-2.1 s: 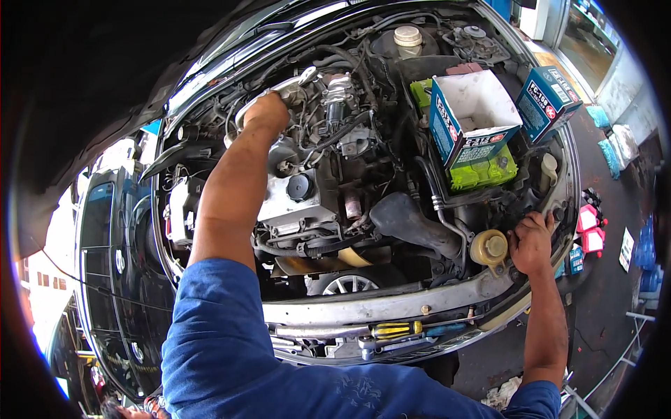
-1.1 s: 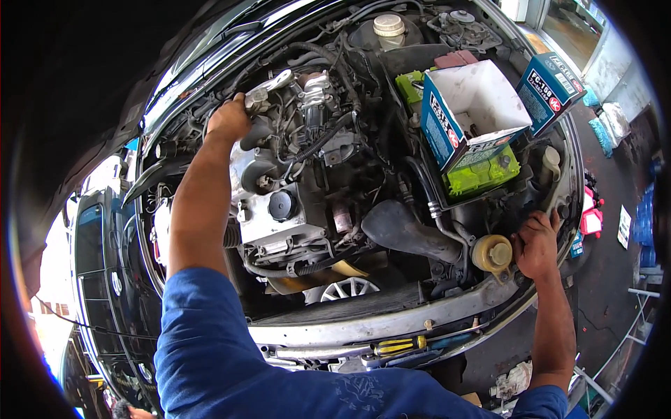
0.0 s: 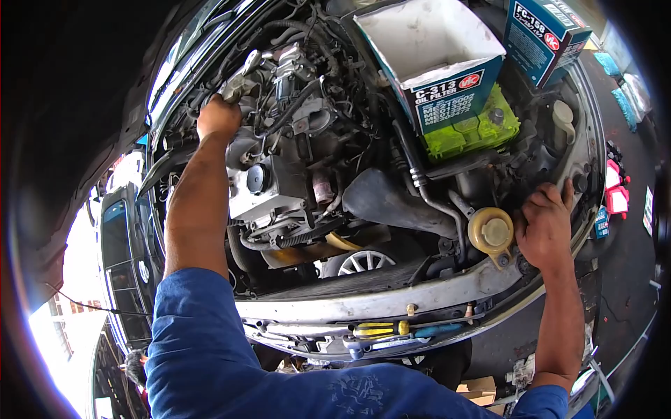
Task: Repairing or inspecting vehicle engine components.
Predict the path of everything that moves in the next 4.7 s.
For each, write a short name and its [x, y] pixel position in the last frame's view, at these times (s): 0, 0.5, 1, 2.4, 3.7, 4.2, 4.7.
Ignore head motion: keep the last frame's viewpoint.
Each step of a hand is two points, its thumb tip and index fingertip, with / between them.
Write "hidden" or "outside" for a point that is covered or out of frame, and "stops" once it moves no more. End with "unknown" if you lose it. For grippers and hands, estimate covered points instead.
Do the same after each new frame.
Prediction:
ratchet wrench with blue grip: [237, 80] hidden hidden [212, 120] [246, 105] [238, 101] [245, 84]
long steel pipe: [306, 330] [306, 330] [306, 330] [306, 330] [159, 256] [203, 170] [223, 142]
left hand: [233, 99]/[220, 102] [244, 103]/[231, 96] [245, 92]/[238, 83] [233, 217]/[204, 194] [170, 255]/[166, 246] [207, 161]/[205, 160] [216, 132]/[227, 130]
right hand: [519, 217]/[525, 215] [534, 204]/[538, 197] [552, 187]/[550, 176] [521, 201]/[526, 196] [273, 71]/[266, 69] [270, 73]/[269, 66] [273, 74]/[269, 63]

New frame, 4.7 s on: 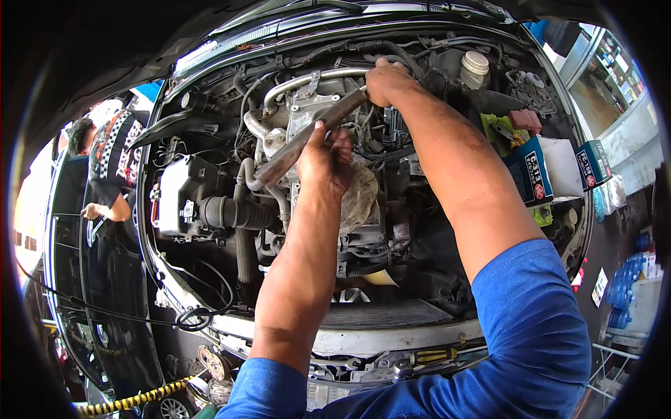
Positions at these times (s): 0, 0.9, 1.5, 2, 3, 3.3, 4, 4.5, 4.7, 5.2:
ratchet wrench with blue grip: [365, 91] [372, 75] [372, 85] [366, 82] [363, 79] [370, 76] [407, 79] [403, 94] [390, 90] [398, 89]
long steel pipe: [311, 136] [311, 109] [321, 121] [314, 104] [309, 99] [315, 102] [336, 75] [351, 130] [325, 99] [340, 106]
left hand: [310, 122]/[318, 125] [271, 144]/[262, 132] [283, 153]/[274, 141] [273, 129]/[271, 123] [268, 125]/[264, 117] [272, 129]/[267, 123] [279, 84]/[280, 72] [304, 162]/[295, 148] [279, 109]/[280, 99] [292, 127]/[290, 120]
right hand: [383, 95]/[375, 81] [391, 79]/[376, 71] [385, 83]/[380, 76] [383, 83]/[377, 76] [383, 82]/[380, 76] [386, 75]/[377, 68] [427, 89]/[423, 82] [418, 98]/[404, 87] [415, 98]/[410, 90] [412, 94]/[407, 87]

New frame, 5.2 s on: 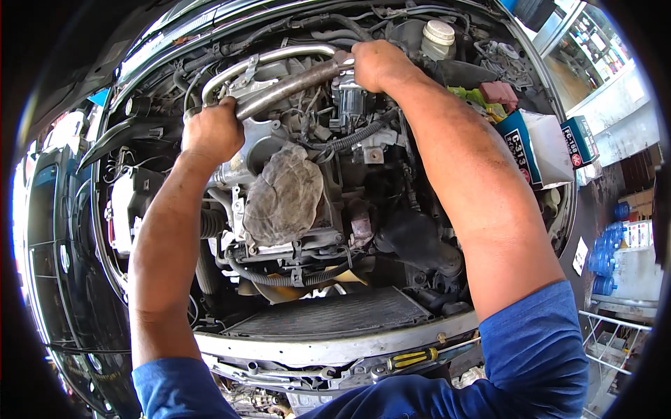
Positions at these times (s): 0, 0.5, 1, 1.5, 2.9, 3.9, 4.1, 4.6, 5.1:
ratchet wrench with blue grip: [346, 64] [344, 60] [345, 66] [350, 49] [342, 52] [311, 62] [312, 63] hidden hidden
long steel pipe: [281, 91] [278, 85] [279, 91] [281, 56] [282, 72] [249, 79] [251, 78] [264, 104] [259, 99]
left hand: [228, 122]/[226, 114] [226, 114]/[224, 105] [225, 115]/[224, 109] [221, 74]/[226, 62] [231, 104]/[232, 94] [200, 97]/[203, 88] [205, 99]/[205, 91] [217, 142]/[215, 133] [213, 136]/[213, 123]
right hand: [365, 69]/[359, 62] [369, 71]/[367, 63] [367, 67]/[359, 61] [371, 56]/[366, 49] [366, 59]/[367, 54] [335, 69]/[329, 62] [335, 71]/[330, 65] [332, 71]/[317, 62] [327, 71]/[325, 65]

